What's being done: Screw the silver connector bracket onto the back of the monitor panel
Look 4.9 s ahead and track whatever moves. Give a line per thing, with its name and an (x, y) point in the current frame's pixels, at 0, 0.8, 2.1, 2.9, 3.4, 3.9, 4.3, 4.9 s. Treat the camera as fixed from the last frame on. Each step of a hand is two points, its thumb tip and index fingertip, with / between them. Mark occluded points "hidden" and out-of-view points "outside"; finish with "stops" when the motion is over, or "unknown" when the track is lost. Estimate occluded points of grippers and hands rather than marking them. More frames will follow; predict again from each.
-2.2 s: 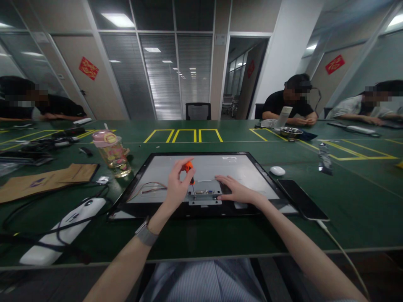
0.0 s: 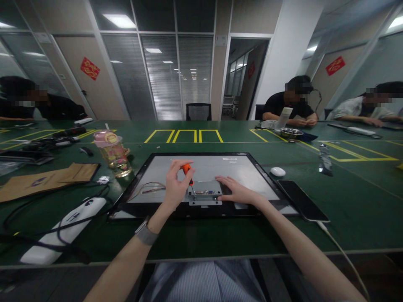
left hand: (193, 169)/(193, 163) (185, 167)/(193, 160) (192, 169)/(194, 162) (191, 168)/(192, 158) (187, 167)/(192, 160) (190, 167)/(193, 160) (186, 166)/(191, 157) (189, 168)/(192, 161)

